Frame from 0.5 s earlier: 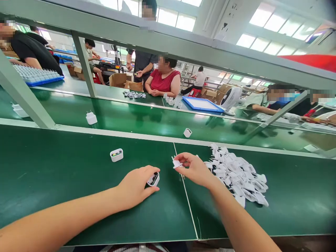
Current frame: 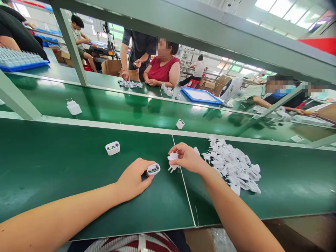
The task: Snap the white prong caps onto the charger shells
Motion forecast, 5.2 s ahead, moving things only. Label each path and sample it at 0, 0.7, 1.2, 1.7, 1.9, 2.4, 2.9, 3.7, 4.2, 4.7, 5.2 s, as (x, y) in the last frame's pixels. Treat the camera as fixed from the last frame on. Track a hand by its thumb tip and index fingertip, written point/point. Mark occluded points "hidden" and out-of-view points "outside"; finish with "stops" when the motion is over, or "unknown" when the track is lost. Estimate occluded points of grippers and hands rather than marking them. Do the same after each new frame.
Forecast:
white charger shell: (153, 169) (150, 164) (146, 167) (144, 168) (143, 168) (140, 140) (111, 106) (91, 112) stops
white prong cap: (173, 157) (157, 158) (144, 165) (141, 168) (141, 168) (140, 136) (109, 104) (88, 107) stops
white charger shell: (180, 124) (180, 124) (180, 124) (180, 124) (180, 124) (180, 124) (180, 124) (160, 134) (161, 161) (150, 162) (146, 166)
white prong cap: (173, 167) (166, 165) (163, 164) (163, 166) (163, 168) (168, 162) (167, 154) (172, 145) (169, 147) (155, 159) (152, 163)
left hand: (152, 174)/(158, 166) (154, 169)/(154, 163) (153, 170)/(153, 166) (153, 171)/(153, 167) (153, 170)/(153, 166) (144, 141)/(140, 134) (114, 110)/(102, 100) (151, 141)/(154, 132) (159, 170)/(158, 160) (159, 168)/(157, 164) (159, 169)/(156, 166)
right hand: (169, 162)/(169, 153) (161, 157)/(161, 154) (154, 162)/(149, 160) (153, 161)/(148, 162) (154, 161)/(149, 161) (164, 168)/(166, 149) (166, 160)/(163, 148) (168, 145)/(166, 144) (170, 145)/(167, 146) (161, 160)/(156, 156) (158, 160)/(155, 159)

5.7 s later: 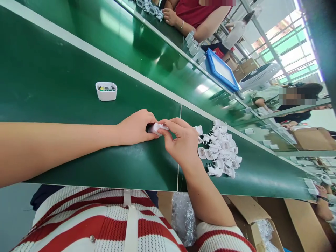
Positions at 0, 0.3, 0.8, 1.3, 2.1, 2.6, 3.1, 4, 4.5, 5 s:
white charger shell: (155, 129) (159, 130) (151, 34) (95, 19) outside stops
white prong cap: (160, 127) (166, 128) (153, 21) (94, 8) outside stops
white charger shell: (107, 91) (107, 91) (107, 91) (107, 91) (150, 120) (152, 122) (153, 125) stops
white prong cap: (198, 138) (198, 138) (195, 135) (196, 131) (183, 127) (167, 120) (169, 118) (160, 122) stops
left hand: (159, 137)/(156, 133) (160, 137)/(162, 128) (146, 55)/(139, 43) (104, 33)/(85, 8) (153, 125)/(157, 113) (156, 129)/(154, 121) (155, 132)/(156, 125) (157, 134)/(153, 129) stops
right hand: (163, 128)/(157, 125) (161, 128)/(156, 122) (191, 140)/(192, 130) (195, 135)/(190, 130) (180, 118)/(173, 120) (171, 118)/(168, 111) (171, 119)/(172, 113) (161, 120)/(160, 110) (160, 123)/(160, 115) (160, 123)/(161, 116)

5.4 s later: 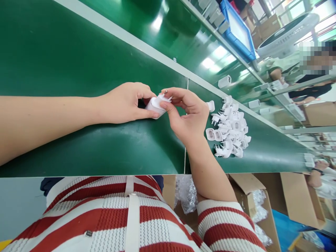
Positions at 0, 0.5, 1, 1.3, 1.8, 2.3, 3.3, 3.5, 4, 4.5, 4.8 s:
white charger shell: (155, 107) (149, 108) (148, 110) (148, 110) (156, 106) (165, 103) (180, 105) (183, 109) outside outside hidden
white prong cap: (162, 101) (153, 102) (151, 106) (152, 105) (168, 98) (182, 92) (192, 96) (197, 101) hidden hidden hidden
white charger shell: (225, 82) (225, 82) (225, 82) (225, 82) (225, 82) (225, 82) (225, 82) (225, 82) (225, 82) (225, 82) outside
white prong cap: (211, 106) (211, 106) (211, 106) (211, 106) (211, 106) (211, 106) (211, 106) (211, 106) (210, 100) (210, 93) (212, 87)
left hand: (160, 115)/(154, 111) (158, 117)/(163, 107) (155, 118)/(153, 114) (156, 118)/(153, 114) (158, 118)/(153, 112) (161, 118)/(159, 111) (157, 117)/(169, 105) (156, 116)/(163, 109) (136, 12)/(126, 8) outside (150, 25)/(142, 18)
right hand: (166, 100)/(161, 95) (164, 105)/(154, 102) (162, 107)/(153, 104) (163, 107)/(153, 105) (162, 106)/(152, 103) (160, 108)/(159, 99) (155, 109)/(155, 104) (154, 109)/(163, 106) (203, 102)/(212, 94) (206, 94)/(208, 88) (227, 74)/(202, 81)

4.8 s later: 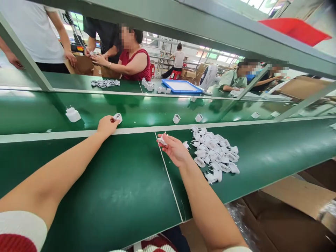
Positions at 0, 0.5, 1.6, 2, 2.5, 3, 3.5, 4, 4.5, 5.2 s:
white charger shell: (118, 118) (139, 164) (136, 168) (136, 169) (133, 171) (122, 161) (73, 116) (63, 121) stops
white prong cap: (162, 140) (150, 149) (126, 168) (124, 174) (123, 175) (121, 156) (72, 111) (59, 116) stops
white charger shell: (176, 118) (176, 118) (176, 118) (176, 118) (176, 118) (176, 118) (176, 118) (120, 119) (139, 168) (140, 167)
white prong cap: (186, 145) (186, 145) (186, 145) (186, 145) (186, 145) (186, 145) (175, 143) (153, 143) (144, 153) (129, 173)
left hand: (121, 122)/(117, 120) (139, 170)/(139, 165) (139, 172)/(139, 169) (139, 169)/(139, 168) (140, 171)/(139, 168) (132, 156)/(133, 149) (85, 118)/(72, 112) (124, 122)/(123, 122) (140, 176)/(142, 167) (141, 175)/(140, 171)
right hand: (163, 134)/(158, 137) (151, 147)/(151, 146) (140, 163)/(134, 163) (139, 165)/(135, 163) (141, 163)/(137, 161) (155, 152)/(160, 133) (174, 144)/(172, 140) (154, 143)/(152, 137) (148, 152)/(146, 146) (142, 164)/(136, 163)

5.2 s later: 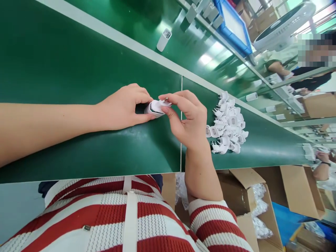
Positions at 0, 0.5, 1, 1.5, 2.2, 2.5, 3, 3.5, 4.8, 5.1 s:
white charger shell: (153, 109) (153, 111) (153, 113) (153, 112) (159, 85) hidden hidden hidden hidden hidden
white prong cap: (160, 106) (154, 118) (153, 115) (153, 114) (171, 62) hidden hidden hidden hidden hidden
white charger shell: (164, 40) (164, 40) (164, 40) (164, 40) (164, 40) (164, 40) (164, 40) (121, 39) (145, 103) (145, 103)
white prong cap: hidden hidden hidden hidden hidden hidden (213, 111) (206, 113) (159, 107) (154, 112)
left hand: (158, 118)/(154, 114) (155, 116)/(153, 109) (161, 110)/(154, 106) (158, 114)/(155, 109) (157, 99)/(156, 92) outside outside (119, 36)/(120, 18) (147, 106)/(144, 98) (146, 106)/(144, 98)
right hand: (167, 105)/(158, 100) (161, 106)/(156, 102) (166, 101)/(159, 98) (167, 105)/(158, 100) (176, 105)/(197, 70) (195, 130)/(215, 120) (207, 118)/(204, 114) (209, 118)/(207, 110) (157, 101)/(162, 97) (155, 110)/(156, 104)

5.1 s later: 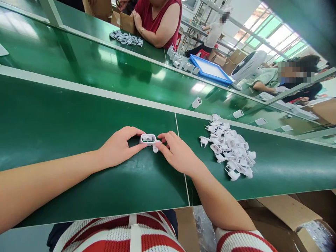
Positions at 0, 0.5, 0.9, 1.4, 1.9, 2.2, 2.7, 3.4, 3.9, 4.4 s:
white charger shell: (148, 139) (146, 139) (136, 143) (132, 145) (132, 151) (129, 157) (128, 156) (126, 156) (126, 155) (133, 146)
white prong cap: (155, 147) (165, 135) (152, 137) (148, 137) (151, 136) (149, 138) (148, 139) (148, 139) (148, 139) (150, 136)
left hand: (149, 144)/(147, 137) (149, 145)/(149, 138) (149, 146)/(149, 138) (149, 145)/(149, 139) (149, 146)/(149, 140) (149, 147)/(148, 140) (149, 147)/(149, 140) (149, 147)/(148, 141) (147, 146)/(148, 141) (148, 145)/(152, 132)
right hand: (156, 145)/(157, 140) (163, 141)/(161, 139) (158, 138)/(152, 135) (151, 138)/(147, 136) (150, 137)/(149, 136) (147, 139)/(147, 137) (149, 138)/(148, 136) (147, 139)/(146, 137) (147, 140)/(147, 137) (150, 139)/(149, 129)

